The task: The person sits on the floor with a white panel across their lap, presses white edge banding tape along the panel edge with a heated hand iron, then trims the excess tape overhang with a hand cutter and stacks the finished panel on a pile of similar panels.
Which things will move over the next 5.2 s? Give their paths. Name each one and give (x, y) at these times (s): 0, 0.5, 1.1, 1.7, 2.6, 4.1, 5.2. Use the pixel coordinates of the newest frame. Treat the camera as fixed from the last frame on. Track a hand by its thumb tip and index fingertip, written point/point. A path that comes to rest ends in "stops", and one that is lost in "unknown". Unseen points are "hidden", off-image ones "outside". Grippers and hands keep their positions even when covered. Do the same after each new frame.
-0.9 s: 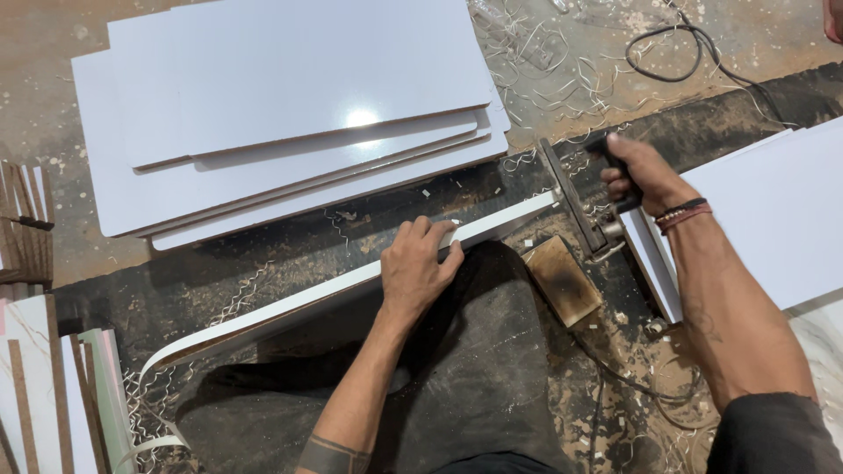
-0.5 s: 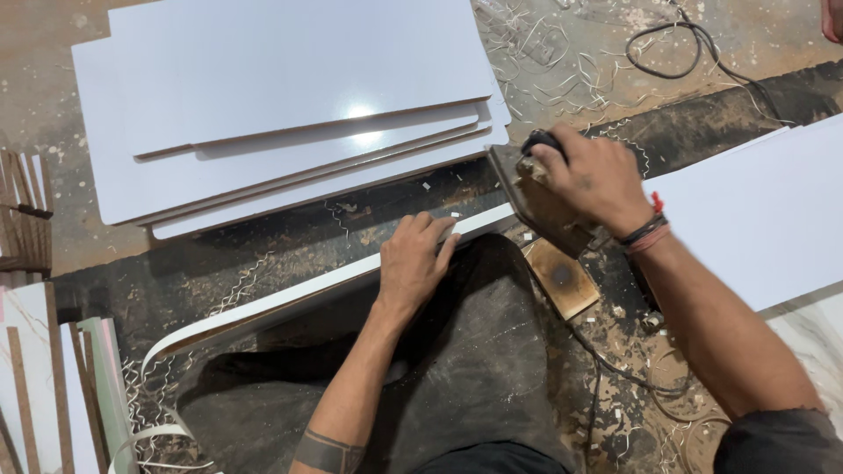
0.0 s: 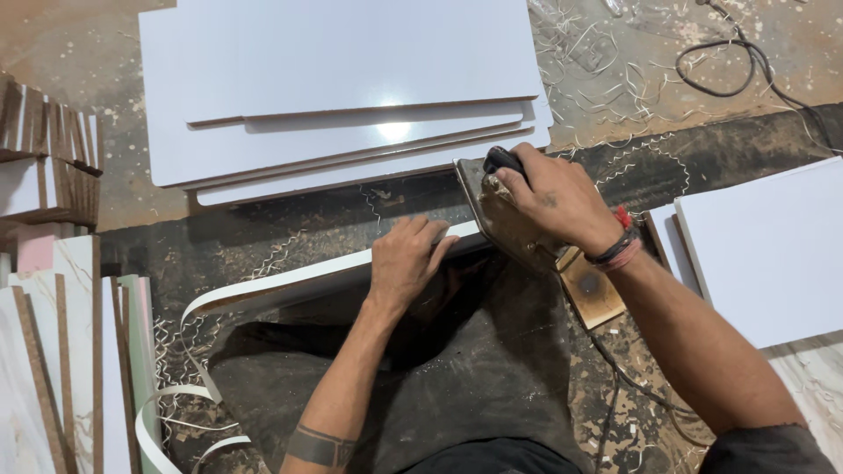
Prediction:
metal hand iron with black handle: (504, 208) (619, 183) (481, 213) (460, 213) (465, 214) (586, 280) hidden
white laminated panel: (369, 270) (380, 263) (387, 251) (383, 252) (384, 252) (384, 256) (415, 242)
white edge banding tape: (349, 261) (361, 257) (360, 252) (351, 253) (358, 253) (361, 260) (361, 240)
left hand: (455, 238)/(441, 229) (457, 234)/(441, 228) (421, 245)/(412, 232) (412, 242)/(400, 231) (416, 242)/(405, 231) (408, 249)/(398, 240) (418, 238)/(401, 230)
right hand: (502, 170)/(517, 166) (636, 133)/(647, 124) (475, 172)/(493, 164) (447, 178)/(466, 169) (448, 181)/(463, 173) (566, 234)/(576, 234) (482, 177)/(482, 144)

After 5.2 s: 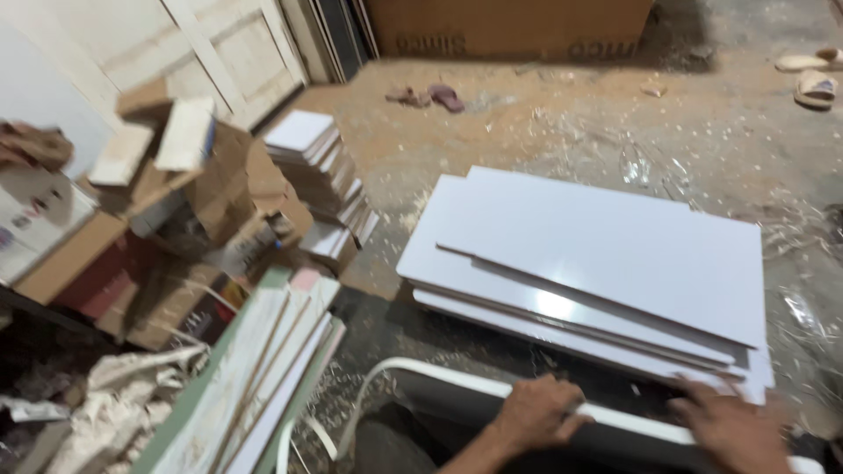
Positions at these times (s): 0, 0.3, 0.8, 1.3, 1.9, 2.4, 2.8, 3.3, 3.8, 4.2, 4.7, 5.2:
white laminated panel: (580, 424) (570, 428) (549, 413) (542, 420) (568, 387) (578, 343) (579, 355) (581, 373) (581, 371) (569, 392) (604, 307) (586, 290)
white edge banding tape: (527, 394) (521, 402) (510, 401) (513, 408) (522, 358) (552, 295) (516, 273) (503, 300) (502, 305) (504, 310) (542, 282) (531, 359)
left hand: (589, 421)/(573, 405) (590, 427)/(572, 411) (575, 423)/(571, 402) (578, 430)/(568, 412) (526, 376)/(515, 358) (543, 317)/(545, 280) (538, 336)/(563, 292) (528, 443)/(537, 405) (448, 326)/(444, 314) (457, 325)/(439, 324) (401, 259)/(395, 250) (430, 300)/(447, 277)
right hand: (674, 402)/(683, 370) (803, 399)/(756, 398) (566, 387)/(578, 346) (815, 388)/(761, 374) (791, 381)/(765, 369) (793, 415)/(817, 395) outside outside outside/(766, 467) (701, 383)/(734, 379) outside (762, 376)/(766, 349)

